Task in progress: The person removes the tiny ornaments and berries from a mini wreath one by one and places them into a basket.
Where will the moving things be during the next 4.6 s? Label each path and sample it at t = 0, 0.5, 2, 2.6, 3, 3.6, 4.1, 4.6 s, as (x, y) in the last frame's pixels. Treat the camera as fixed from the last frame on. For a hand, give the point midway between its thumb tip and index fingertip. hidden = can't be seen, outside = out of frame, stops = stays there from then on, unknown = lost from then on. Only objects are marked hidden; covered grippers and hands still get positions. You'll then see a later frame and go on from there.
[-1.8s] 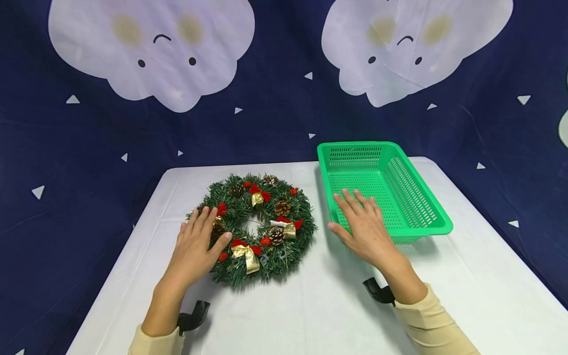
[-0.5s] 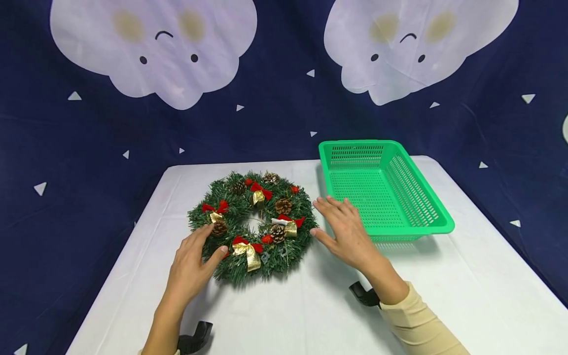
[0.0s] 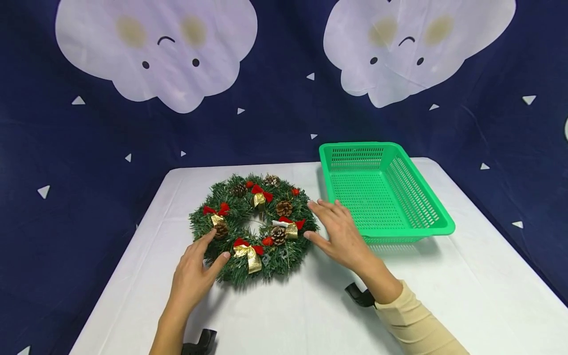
right hand: (307, 219) (297, 222) (282, 228) (277, 234) (276, 235) stops

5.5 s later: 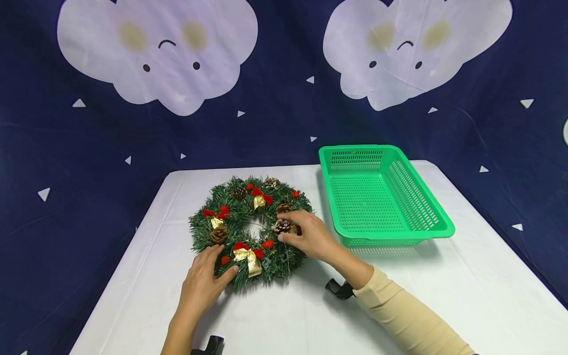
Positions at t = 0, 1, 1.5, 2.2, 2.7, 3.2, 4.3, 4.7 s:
small white-tipped pinecone: (283, 227) (302, 209) (316, 203) (332, 200) (340, 199) (344, 197) (354, 196) (358, 197)
right hand: (278, 228) (297, 209) (312, 202) (328, 200) (336, 197) (341, 196) (351, 194) (355, 196)

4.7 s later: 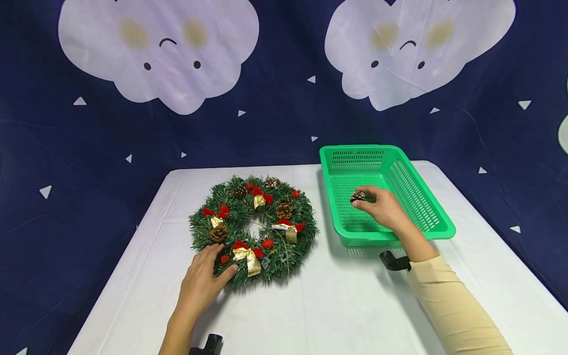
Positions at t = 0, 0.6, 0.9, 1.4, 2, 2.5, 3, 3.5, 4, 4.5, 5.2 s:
small white-tipped pinecone: (359, 197) (364, 201) (366, 202) (369, 204) (371, 206) (367, 216) stops
right hand: (355, 196) (361, 200) (363, 201) (366, 204) (367, 206) (368, 201) (356, 197) (340, 197) (328, 198) (311, 198) (297, 197)

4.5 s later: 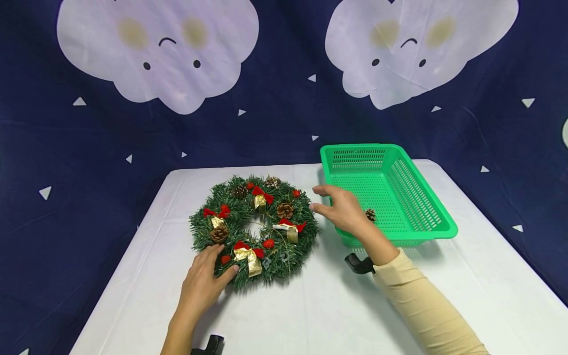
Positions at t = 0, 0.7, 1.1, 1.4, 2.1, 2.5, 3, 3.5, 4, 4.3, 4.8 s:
right hand: (312, 198) (298, 197) (292, 196) (289, 196) (284, 204) stops

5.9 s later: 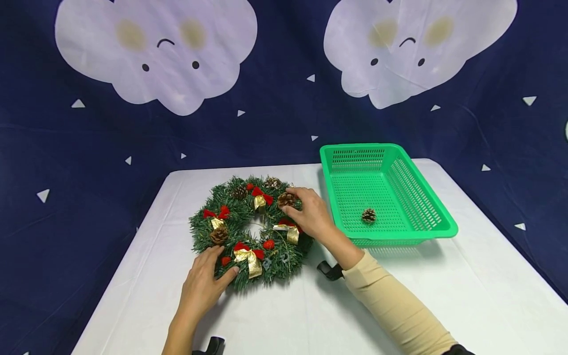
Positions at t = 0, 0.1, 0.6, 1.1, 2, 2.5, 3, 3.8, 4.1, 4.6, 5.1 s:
small brown pinecone: (287, 200) (288, 199) (296, 195) (303, 193) (320, 193) (329, 193) (337, 192) (345, 193) (347, 198) (349, 202) (351, 206)
right hand: (285, 199) (287, 198) (295, 194) (303, 192) (319, 191) (328, 192) (338, 188) (346, 190) (348, 195) (348, 199) (350, 203)

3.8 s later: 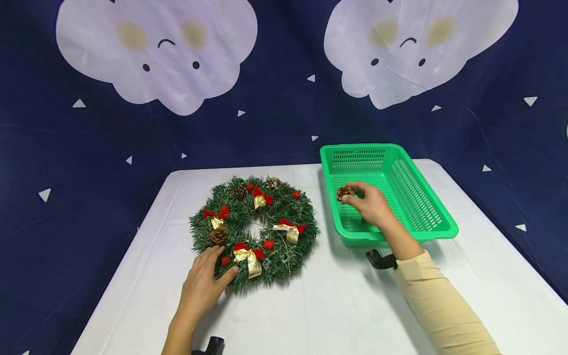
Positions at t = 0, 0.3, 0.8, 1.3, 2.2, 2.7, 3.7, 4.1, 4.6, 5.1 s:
small brown pinecone: (345, 193) (347, 198) (349, 202) (350, 206) (354, 223) stops
right hand: (346, 190) (348, 195) (348, 199) (350, 203) (351, 205) (347, 199) (304, 196) (285, 202) (270, 210) (256, 214)

